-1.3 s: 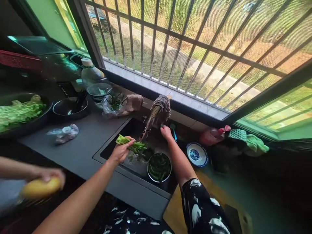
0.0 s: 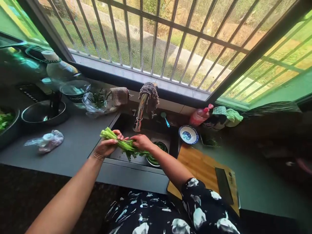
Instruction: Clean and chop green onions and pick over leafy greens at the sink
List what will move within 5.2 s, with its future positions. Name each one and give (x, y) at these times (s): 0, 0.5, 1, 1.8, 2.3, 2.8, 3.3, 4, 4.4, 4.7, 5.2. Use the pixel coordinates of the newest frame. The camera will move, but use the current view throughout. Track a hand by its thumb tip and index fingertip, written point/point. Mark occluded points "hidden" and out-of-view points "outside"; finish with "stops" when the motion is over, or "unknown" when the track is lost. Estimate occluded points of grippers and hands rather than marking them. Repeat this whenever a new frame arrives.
bunch of leafy celery stalks: (125, 144) (119, 142) (116, 145) (113, 139) (112, 140) (113, 139) (116, 137) (115, 140) (114, 137) stops
left hand: (117, 140)/(117, 134) (112, 140)/(112, 136) (105, 141)/(105, 136) (98, 132)/(96, 127) (99, 132)/(97, 127) (99, 128)/(95, 126) (103, 129)/(99, 125) (107, 129)/(102, 127) (102, 128)/(98, 125) stops
right hand: (134, 142)/(129, 140) (126, 143)/(122, 140) (123, 139)/(121, 139) (139, 142)/(138, 139) (139, 143)/(137, 144) (148, 138)/(145, 139) (133, 142)/(133, 142) (137, 143)/(133, 146) (146, 139)/(143, 142) (132, 141)/(133, 137) (134, 143)/(133, 141)

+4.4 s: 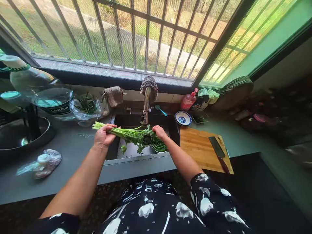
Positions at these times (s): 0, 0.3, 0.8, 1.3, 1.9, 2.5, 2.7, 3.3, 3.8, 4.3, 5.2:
bunch of leafy celery stalks: (125, 134) (125, 133) (124, 134) (124, 135) (123, 135) (117, 136) (117, 135) (122, 133) (126, 134) (132, 132) (122, 136)
left hand: (112, 128)/(107, 126) (111, 129)/(106, 126) (112, 129)/(108, 126) (113, 130)/(108, 127) (112, 130)/(107, 128) (104, 131)/(98, 129) (106, 131)/(99, 129) (111, 129)/(106, 126) (116, 129)/(111, 128) (124, 128)/(119, 126) (110, 132)/(105, 130)
right hand: (153, 129)/(152, 132) (141, 134)/(140, 131) (143, 136)/(142, 135) (150, 130)/(148, 128) (144, 135)/(142, 135) (147, 135)/(146, 136) (151, 126)/(151, 124) (149, 118)/(150, 115) (139, 130)/(141, 131) (150, 115)/(149, 118) (138, 136)/(138, 136)

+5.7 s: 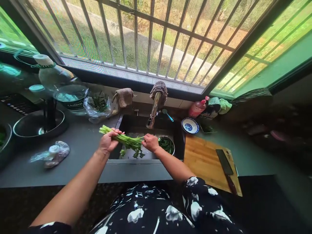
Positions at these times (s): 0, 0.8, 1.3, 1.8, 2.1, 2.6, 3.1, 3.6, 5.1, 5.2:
bunch of leafy celery stalks: (126, 140) (125, 135) (125, 137) (123, 135) (126, 136) (126, 135) (126, 136) (126, 139) (131, 143) (130, 143)
left hand: (117, 134)/(112, 131) (111, 128)/(107, 124) (114, 130)/(110, 126) (115, 127)/(111, 124) (113, 127)/(109, 126) (120, 131)/(115, 127) (121, 131)/(118, 127) (120, 131)/(116, 129) (122, 135)/(123, 126) (122, 135)/(123, 126)
right hand: (145, 140)/(145, 141) (151, 139)/(149, 139) (155, 138)/(152, 140) unknown

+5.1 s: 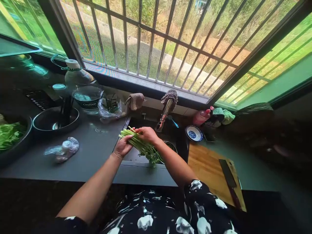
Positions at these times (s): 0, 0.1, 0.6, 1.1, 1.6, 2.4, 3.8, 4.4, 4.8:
bunch of leafy celery stalks: (140, 144) (140, 144) (139, 143) (134, 141) (136, 140) (137, 140) (138, 142) (135, 137) (137, 135)
left hand: (133, 136)/(134, 127) (133, 136)/(134, 127) (134, 134)/(134, 128) (125, 130)/(124, 128) (125, 129)/(122, 126) (131, 131)/(128, 127) (138, 129)/(134, 129) (126, 124)/(124, 125) (124, 124)/(123, 124)
right hand: (138, 135)/(135, 133) (138, 136)/(134, 134) (138, 134)/(137, 133) (150, 133)/(151, 134) (149, 136)/(149, 136) (143, 139)/(141, 136) (143, 138)/(142, 139) (149, 133)/(147, 134) (145, 136)/(144, 135)

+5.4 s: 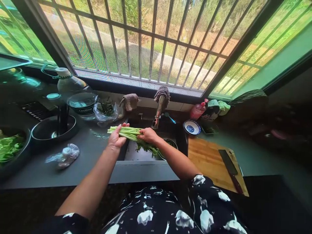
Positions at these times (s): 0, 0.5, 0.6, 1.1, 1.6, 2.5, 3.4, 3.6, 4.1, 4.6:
left hand: (121, 126)/(122, 124) (123, 125)/(124, 123) (123, 125)/(125, 123) (122, 125)/(125, 124) (119, 126)/(121, 126) (120, 124)/(119, 123) (121, 121)/(120, 119) (121, 120)/(120, 119) (122, 120)/(121, 118) (127, 122)/(128, 120)

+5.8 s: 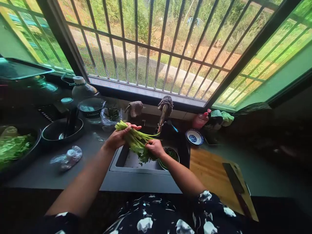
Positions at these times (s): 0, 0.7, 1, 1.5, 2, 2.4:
bunch of leafy celery stalks: (136, 140) (128, 134) (130, 134) (130, 137) stops
left hand: (129, 127)/(130, 125) (111, 122)/(113, 119) (113, 122)/(116, 119) (115, 123)/(116, 121) (116, 124)/(116, 123) (112, 125)/(113, 124)
right hand: (147, 146)/(145, 147) (155, 144)/(154, 145) (150, 138)/(147, 140) (145, 147)/(145, 146) (145, 148)/(143, 148) (146, 142)/(145, 143)

